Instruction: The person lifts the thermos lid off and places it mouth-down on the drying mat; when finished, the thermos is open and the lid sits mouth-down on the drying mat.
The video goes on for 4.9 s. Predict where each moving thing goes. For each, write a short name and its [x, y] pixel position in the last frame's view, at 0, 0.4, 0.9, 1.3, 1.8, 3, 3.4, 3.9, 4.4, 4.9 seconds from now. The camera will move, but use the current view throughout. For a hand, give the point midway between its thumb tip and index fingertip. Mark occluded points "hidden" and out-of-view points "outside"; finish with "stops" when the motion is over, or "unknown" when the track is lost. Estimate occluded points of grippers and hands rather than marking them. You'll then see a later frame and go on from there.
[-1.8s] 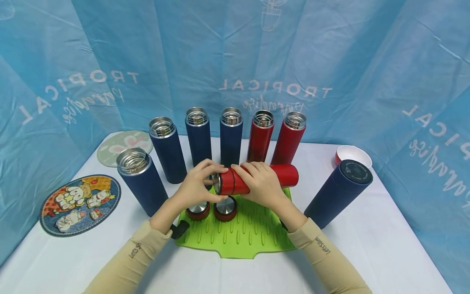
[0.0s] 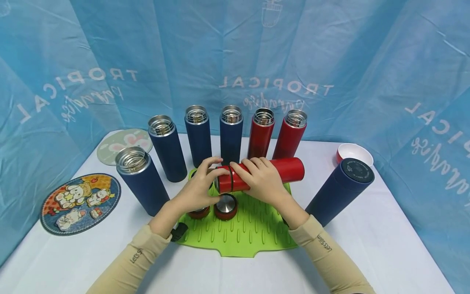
red thermos body: [267, 173] [268, 173] [268, 173] [269, 173] [270, 173] [314, 157] [314, 158] [314, 159] stops
red thermos lid: [223, 179] [224, 179] [224, 179] [225, 178] [221, 179] [221, 183] [225, 184] [243, 198] [250, 205] [252, 208]
left hand: [222, 184] [220, 178] [223, 175] [223, 182] [218, 171] [221, 179] [227, 181] [240, 196] [249, 202] [249, 206]
right hand: [231, 175] [232, 175] [232, 175] [234, 174] [235, 174] [315, 140] [314, 142] [315, 143] [317, 144] [311, 138]

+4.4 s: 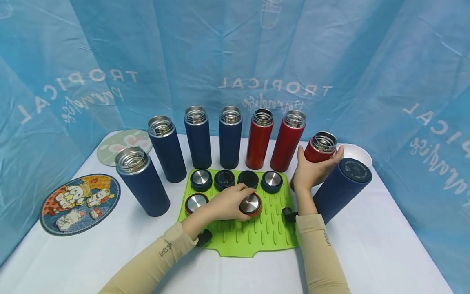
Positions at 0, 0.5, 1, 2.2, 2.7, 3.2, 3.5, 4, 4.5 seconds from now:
blue thermos body: [336, 196] [336, 196] [336, 196] [336, 196] [336, 199] [323, 196] [316, 194] [299, 193] [295, 195]
blue thermos lid: [354, 173] [354, 173] [354, 173] [354, 173] [354, 173] [308, 172] [284, 171] [250, 186] [247, 189]
left hand: [248, 203] [248, 206] [248, 206] [248, 206] [250, 206] [252, 194] [251, 188] [248, 187] [244, 190]
right hand: [316, 144] [309, 138] [312, 128] [342, 171] [328, 187] unknown

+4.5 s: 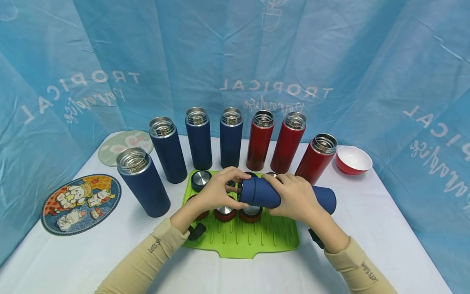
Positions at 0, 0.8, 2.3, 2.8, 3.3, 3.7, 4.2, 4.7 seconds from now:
left hand: [244, 191] [244, 189] [242, 182] [241, 182] [244, 190] [243, 184] stops

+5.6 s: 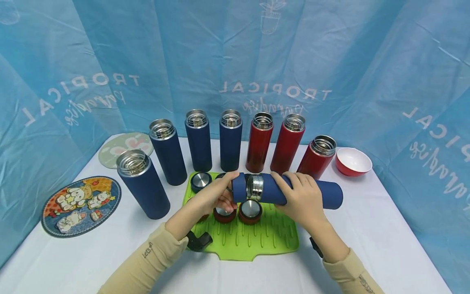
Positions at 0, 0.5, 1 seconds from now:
blue thermos body: [297, 192] [319, 189] [335, 192]
right hand: [268, 187] [311, 178] [333, 177]

